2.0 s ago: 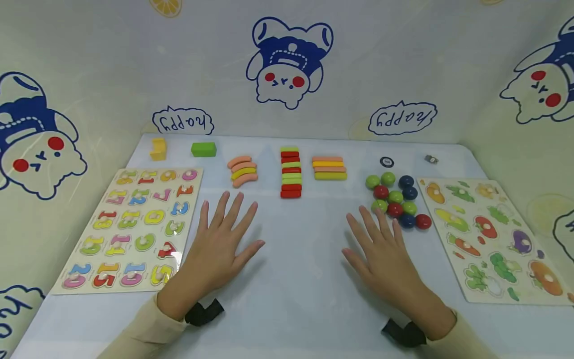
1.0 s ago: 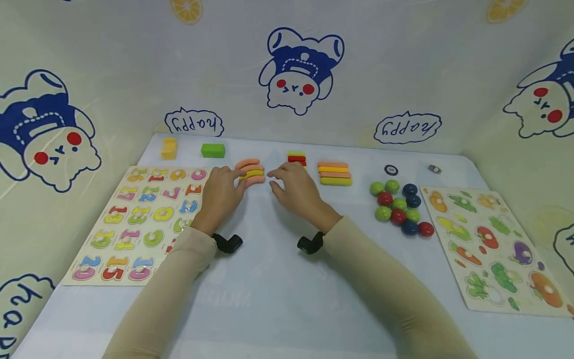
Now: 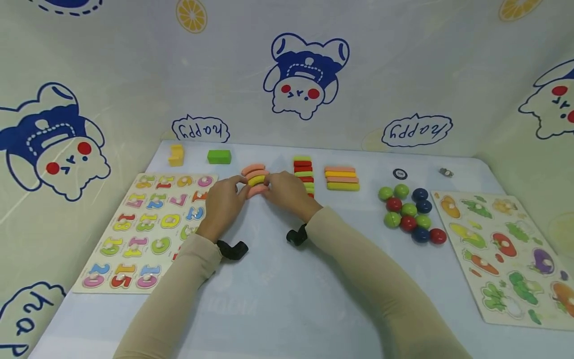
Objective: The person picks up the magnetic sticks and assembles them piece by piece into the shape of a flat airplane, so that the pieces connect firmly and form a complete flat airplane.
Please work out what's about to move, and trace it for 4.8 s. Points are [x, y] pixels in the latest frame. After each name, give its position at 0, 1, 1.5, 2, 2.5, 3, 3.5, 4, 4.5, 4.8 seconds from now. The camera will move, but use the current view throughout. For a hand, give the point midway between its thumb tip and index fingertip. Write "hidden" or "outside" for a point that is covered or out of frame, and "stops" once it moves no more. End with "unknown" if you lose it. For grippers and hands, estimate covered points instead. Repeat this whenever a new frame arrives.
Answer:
pink curved magnetic stick: [257, 189] [336, 238] [335, 236] [335, 236] [334, 235] [331, 234] [323, 235] [324, 240] [319, 248] [318, 250]
yellow curved magnetic stick: [257, 179] [258, 179] [259, 186] [275, 215] [297, 231] [298, 231] [296, 241] [293, 254] [294, 246] [295, 245]
left hand: [247, 186] [249, 184] [248, 193] [264, 222] [288, 240] [302, 232] [301, 234] [305, 241] stops
right hand: [261, 192] [343, 244] [341, 243] [342, 244] [340, 246] [334, 239] [326, 241] [326, 243] [322, 252] [317, 257]

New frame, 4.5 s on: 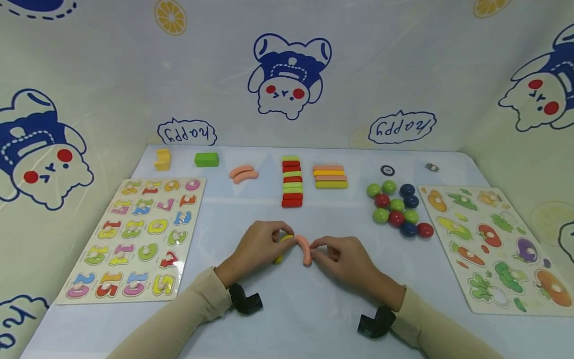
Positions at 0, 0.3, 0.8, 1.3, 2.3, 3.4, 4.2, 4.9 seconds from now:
pink curved magnetic stick: [305, 247] [304, 249] [310, 256] [293, 294] [307, 258] [303, 248] [291, 236] [285, 236]
yellow curved magnetic stick: [282, 246] [282, 245] [278, 244] [279, 243] [279, 244] [279, 266] [277, 265] [281, 269]
right hand: [310, 252] [305, 257] [307, 257] [295, 288] [302, 262] [307, 251] [311, 249] [303, 210]

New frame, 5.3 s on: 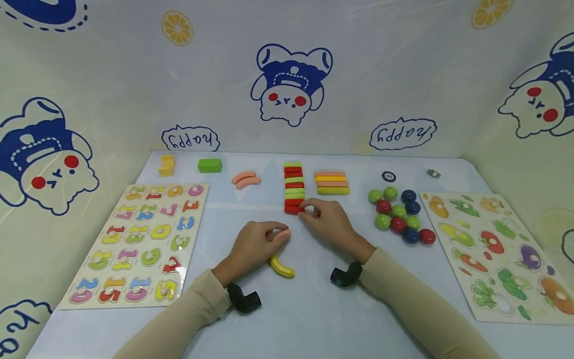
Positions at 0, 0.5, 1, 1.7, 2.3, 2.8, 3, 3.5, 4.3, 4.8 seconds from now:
short red magnetic stick: [294, 210] [304, 226] [301, 232] [298, 246] [302, 235] stops
right hand: [299, 213] [308, 229] [306, 236] [297, 245] [304, 237] [302, 240] [302, 240] [319, 240] [380, 221] [372, 228]

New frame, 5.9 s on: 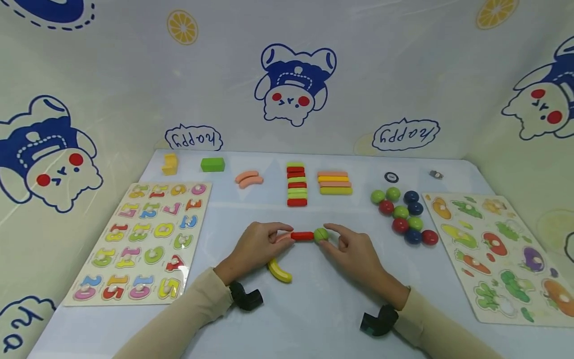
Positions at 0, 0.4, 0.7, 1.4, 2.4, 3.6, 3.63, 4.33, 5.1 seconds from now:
pink curved magnetic stick: [282, 238] [278, 237] [268, 227] [263, 221] [259, 219] stops
yellow curved magnetic stick: [279, 272] [271, 270] [249, 255] [242, 236] [239, 235] [239, 235] [239, 235] [238, 232] [240, 239]
short red magnetic stick: [302, 236] [299, 237] [287, 238] [282, 232] [278, 226] stops
green magnetic ball: [321, 235] [318, 239] [302, 250] [295, 244] [293, 241] [292, 240] [292, 240] [292, 232] [293, 230]
short red magnetic stick: [297, 202] [297, 202] [297, 202] [297, 202] [301, 205] [309, 234] [309, 234] [305, 220] [301, 215]
left hand: [291, 238] [277, 241] [270, 229] [301, 245] [298, 244] [296, 243] [296, 242] [292, 234] [259, 213]
right hand: [320, 237] [318, 243] [311, 253] [312, 226] [303, 208] [311, 231] [311, 232] [310, 221] [305, 214]

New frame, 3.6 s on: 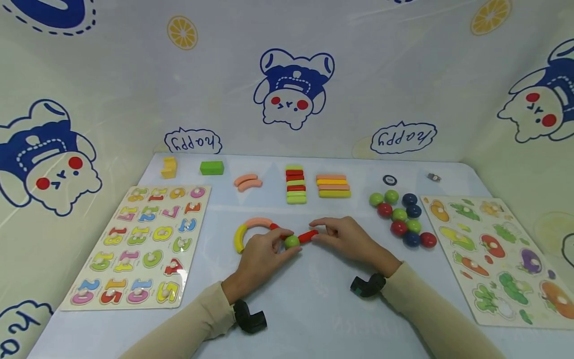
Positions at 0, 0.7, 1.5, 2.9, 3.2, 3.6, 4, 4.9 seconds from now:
yellow curved magnetic stick: [239, 237] [237, 234] [239, 241] [250, 269] [245, 275] stops
short red magnetic stick: [308, 236] [304, 223] [300, 217] [296, 218] [293, 222] stops
green magnetic ball: [376, 199] [376, 199] [376, 199] [376, 199] [376, 199] [374, 199] [352, 195] [298, 206]
left hand: [295, 244] [291, 237] [258, 216] [297, 238] stops
right hand: [310, 234] [309, 223] [304, 216] [313, 216] [359, 199] [374, 201] [351, 198] [296, 208]

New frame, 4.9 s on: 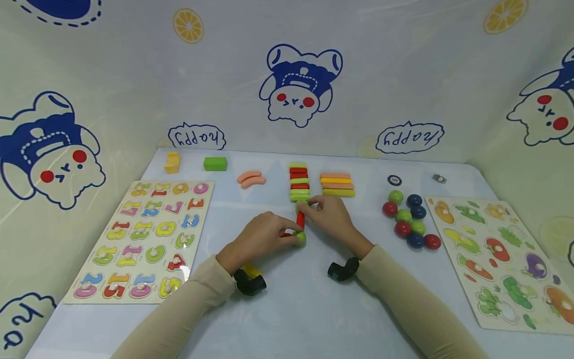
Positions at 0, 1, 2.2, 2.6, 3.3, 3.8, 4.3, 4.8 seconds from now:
pink curved magnetic stick: [253, 181] [253, 181] [311, 184] [319, 200] [317, 201] stops
left hand: [300, 240] [299, 241] [300, 244] [300, 246] [296, 208] [302, 212] [302, 213] [315, 207]
right hand: [300, 207] [279, 180] [317, 188] [324, 205] [322, 204] [323, 203] [329, 205] [391, 236]

